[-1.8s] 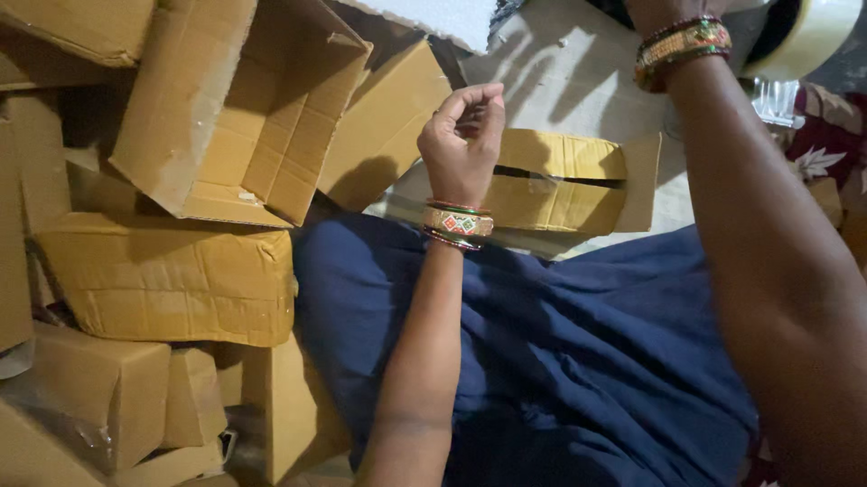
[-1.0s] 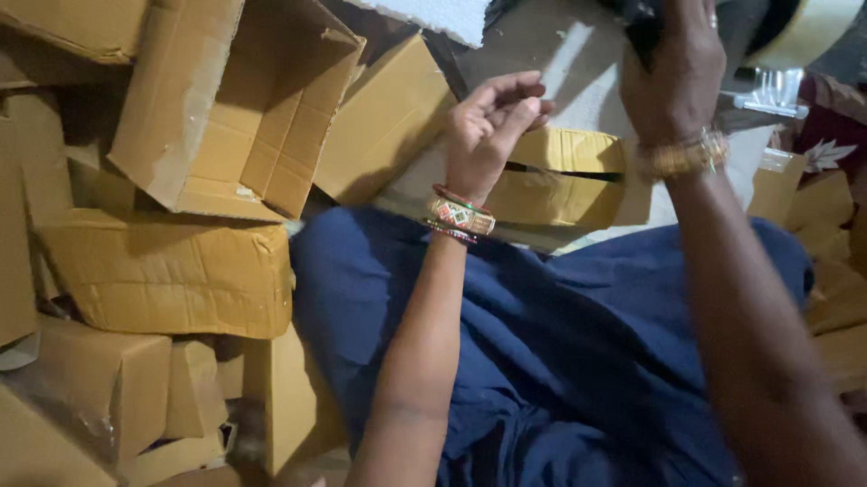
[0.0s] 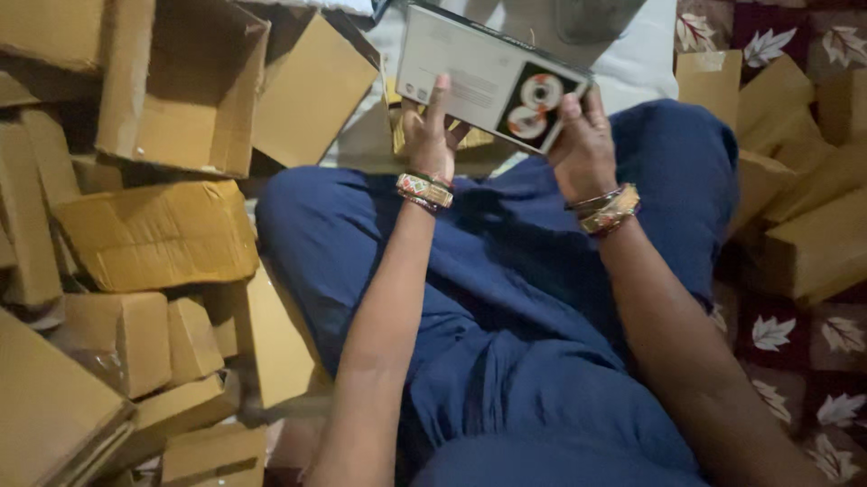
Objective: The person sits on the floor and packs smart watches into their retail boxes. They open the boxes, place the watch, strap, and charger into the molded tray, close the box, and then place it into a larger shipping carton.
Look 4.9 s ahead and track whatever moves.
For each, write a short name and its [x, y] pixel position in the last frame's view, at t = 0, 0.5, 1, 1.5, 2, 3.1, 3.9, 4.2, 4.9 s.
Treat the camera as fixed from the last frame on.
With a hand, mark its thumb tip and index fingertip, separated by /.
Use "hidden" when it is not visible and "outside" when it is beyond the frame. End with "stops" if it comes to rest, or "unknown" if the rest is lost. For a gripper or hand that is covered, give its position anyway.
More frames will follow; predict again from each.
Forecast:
black smart watch box lid: [499, 68] [471, 91] [492, 61] [512, 24] [563, 17] [628, 86] [566, 43] [570, 56] [573, 52]
white box base with molded tray: [490, 78] [490, 83] [489, 87] [488, 92] [483, 86] [584, 125] [485, 68] [516, 38] [421, 35]
smart watch body: hidden hidden hidden hidden [456, 27] [580, 65] [493, 14] [498, 28] [510, 63]
white charging cable: hidden hidden hidden hidden [481, 97] [573, 143] hidden hidden [503, 65]
long black watch strap: hidden hidden hidden hidden [507, 74] [598, 134] hidden hidden [490, 44]
left hand: [436, 86]/[438, 79] [451, 94]/[461, 63] [481, 99]/[490, 58] [470, 92]/[470, 38] [446, 78]/[464, 77] [566, 129]/[580, 125] [486, 74]/[474, 74] [515, 81]/[491, 31] [451, 65]/[419, 60]
right hand: [566, 100]/[557, 78] [488, 146]/[496, 112] [506, 147]/[515, 81] [526, 127]/[524, 71] [563, 102]/[546, 61] [646, 151]/[624, 148] [544, 123]/[580, 60] [540, 127]/[585, 66] [602, 80]/[562, 57]

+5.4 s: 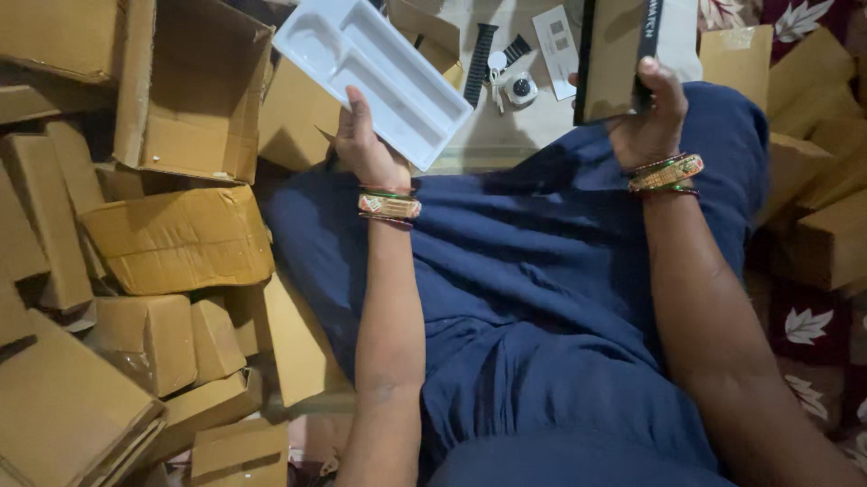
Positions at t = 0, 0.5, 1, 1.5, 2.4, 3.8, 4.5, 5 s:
black smart watch box lid: [620, 47] [518, 112] [477, 189] [490, 209] stops
white box base with molded tray: [373, 78] [353, 72] [300, 67] [446, 84] [491, 118] [531, 131] [441, 95] [477, 90]
smart watch body: [520, 89] [520, 89] [520, 89] [542, 80] [581, 62] [525, 69] [409, 40] [447, 38]
white charging cable: [496, 78] [496, 78] [496, 78] [496, 78] hidden hidden [511, 78] [496, 107]
left hand: [351, 95]/[363, 76] [313, 89]/[337, 62] [271, 87]/[288, 57] [409, 67]/[423, 66] [470, 105]/[483, 115] [505, 129]/[513, 123] [417, 105]/[420, 89] [447, 92]/[456, 97]
right hand: [646, 66]/[612, 41] [559, 175]/[550, 102] [525, 224]/[501, 190] [524, 126]/[514, 80] [598, 64]/[593, 48] [563, 64]/[568, 49] [513, 118]/[513, 102] [499, 125]/[500, 108]

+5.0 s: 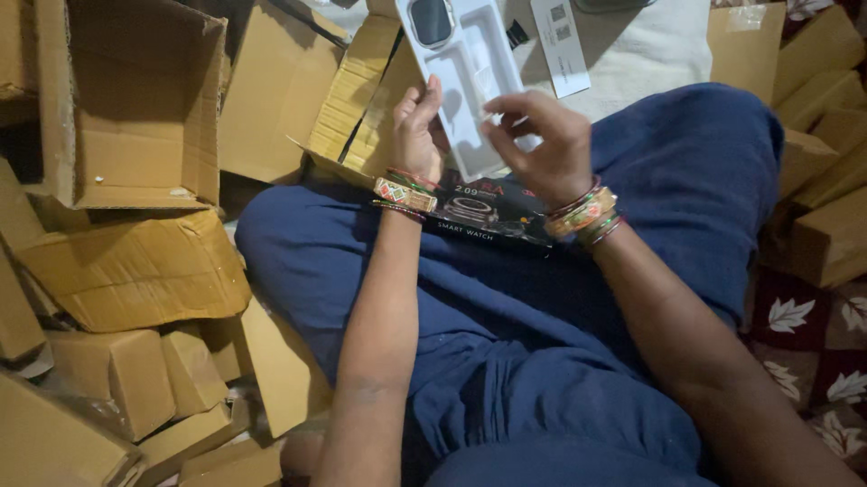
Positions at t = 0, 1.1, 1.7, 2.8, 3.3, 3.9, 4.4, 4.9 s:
white box base with molded tray: [465, 76] [431, 77] [433, 77] [419, 70] [452, 76] [455, 78] stops
smart watch body: [431, 19] [382, 16] [383, 21] [362, 20] [408, 21] [409, 27] [413, 31] [418, 30]
white charging cable: [490, 111] [435, 102] [437, 106] [425, 101] [457, 111] [459, 113] stops
long black watch strap: hidden hidden [577, 28] [447, 67] [482, 83] [494, 111] stops
short black watch strap with buckle: [516, 34] [516, 34] [516, 34] [524, 83] [539, 40] [479, 65] [480, 70] [484, 70]
white paper leaflet: [561, 43] [561, 43] [561, 43] [561, 43] [561, 43] [561, 43] [556, 40] [533, 58]
left hand: [432, 79]/[441, 84] [388, 83]/[399, 68] [391, 80]/[405, 74] [381, 80]/[390, 68] [414, 79]/[422, 96] [415, 84]/[425, 96] [419, 86]/[430, 94] [421, 87]/[431, 101]
right hand: [490, 121]/[492, 102] [494, 75]/[479, 49] [556, 51]/[582, 43] [525, 103]/[541, 68] [531, 71]/[570, 39] [575, 75]/[592, 54] [570, 78]/[602, 49] [573, 62]/[593, 46]

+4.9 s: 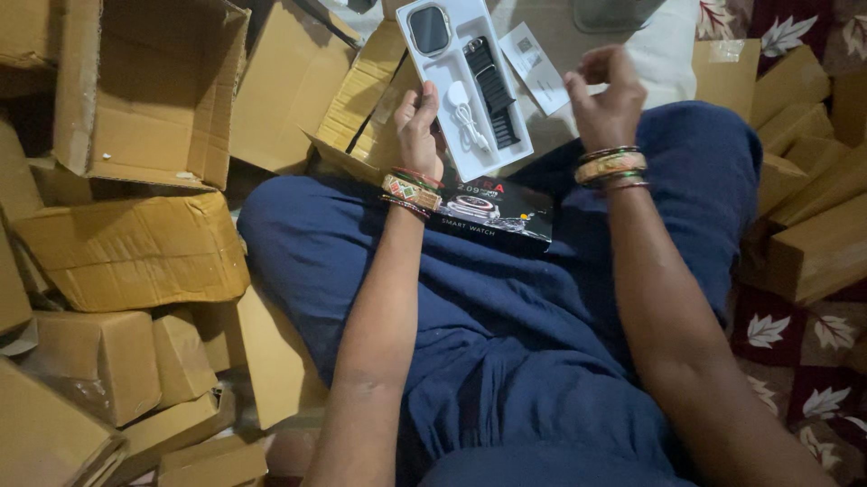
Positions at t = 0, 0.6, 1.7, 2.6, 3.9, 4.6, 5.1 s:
black smart watch box lid: [484, 210] [484, 210] [469, 203] [512, 75] [529, 57] [593, 24] [597, 21]
white box base with molded tray: [465, 81] [466, 81] [397, 56] [477, 98] hidden hidden hidden
smart watch body: [429, 30] [431, 27] [340, 10] [462, 38] hidden hidden hidden
long black watch strap: [500, 116] [503, 115] [453, 77] hidden hidden hidden hidden
short black watch strap with buckle: [488, 74] [490, 72] [422, 35] hidden hidden hidden hidden
white paper leaflet: [534, 68] [572, 36] [407, 69] hidden hidden hidden hidden
left hand: [428, 86]/[435, 101] [430, 83]/[436, 98] [359, 69]/[367, 54] [473, 97]/[486, 90] [473, 89]/[469, 73] [303, 76]/[297, 64] [209, 108]/[246, 100]
right hand: [570, 74]/[590, 59] [588, 58]/[602, 41] [487, 252]/[471, 178] [496, 134]/[548, 57] [568, 85]/[573, 71] [624, 51]/[629, 21] [639, 48]/[643, 18]

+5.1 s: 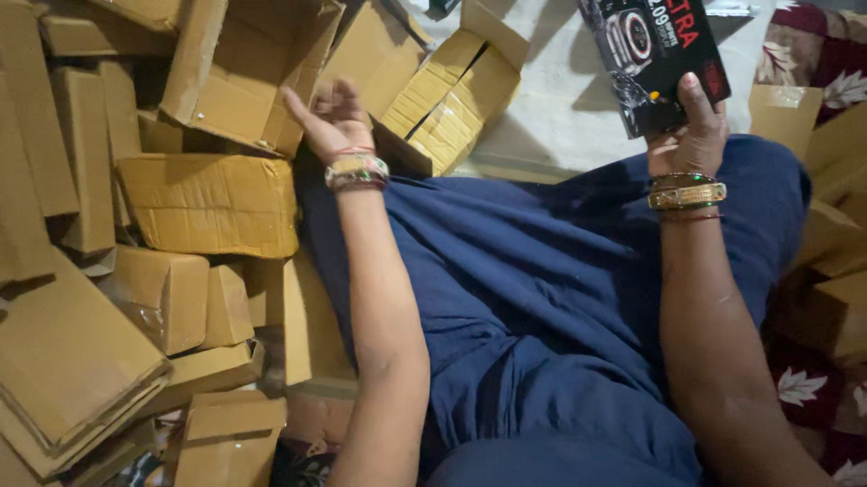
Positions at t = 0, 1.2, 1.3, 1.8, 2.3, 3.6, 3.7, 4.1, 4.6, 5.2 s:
black smart watch box lid: [653, 51] [737, 86] [694, 93] [576, 129] [566, 144] [577, 142] [577, 142] [577, 142] [577, 142] hidden
brown cardboard shipping carton: [255, 68] [585, 138] [566, 148] [553, 136] [565, 144] [563, 139] [565, 140] [576, 141] [564, 142] [569, 145]
left hand: [289, 95]/[322, 92] [538, 138]/[536, 119] [517, 158]/[519, 110] [545, 194]/[499, 88] [546, 184]/[508, 90] [514, 144]/[513, 84] [522, 141]/[512, 90] [527, 167]/[500, 122] [514, 157]/[501, 130] [533, 169]/[516, 158]
right hand: [691, 77]/[696, 52] [743, 99]/[769, 92] [696, 97]/[729, 87] [615, 105]/[621, 91] [609, 154]/[618, 122] [590, 160]/[598, 104] [613, 192]/[601, 111] [621, 171]/[656, 80] [609, 158]/[618, 140] [622, 136]/[635, 100]

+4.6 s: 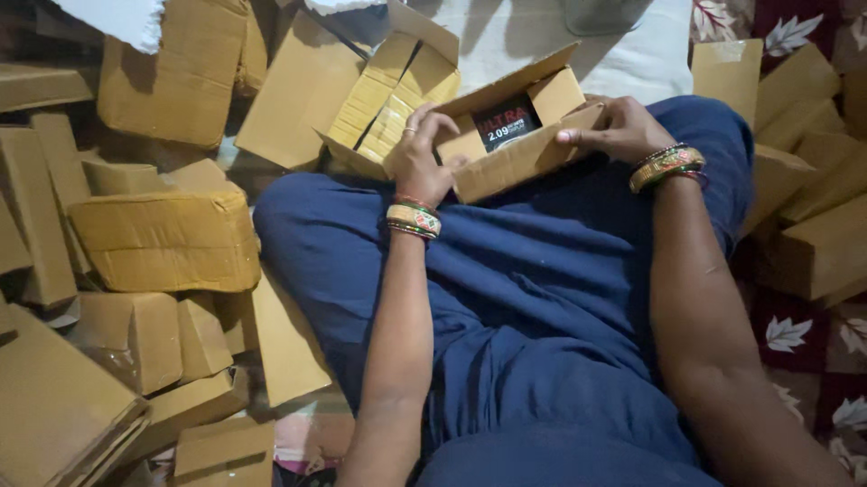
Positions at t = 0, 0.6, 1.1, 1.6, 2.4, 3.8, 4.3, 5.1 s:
strip of clear tape: hidden hidden hidden hidden outside [521, 125] [509, 129] [516, 130]
left hand: [470, 153]/[452, 129] [491, 162]/[472, 154] [490, 164]/[492, 134] [547, 183]/[515, 128] [548, 170]/[511, 116] [501, 156]/[446, 119] [463, 151]/[437, 125] [467, 146]/[445, 142]
right hand: [566, 141]/[576, 122] [575, 118]/[586, 80] [568, 107]/[582, 77] [630, 27]/[658, 12] outside [533, 139]/[545, 93] [541, 106]/[582, 58] [549, 93]/[587, 57]

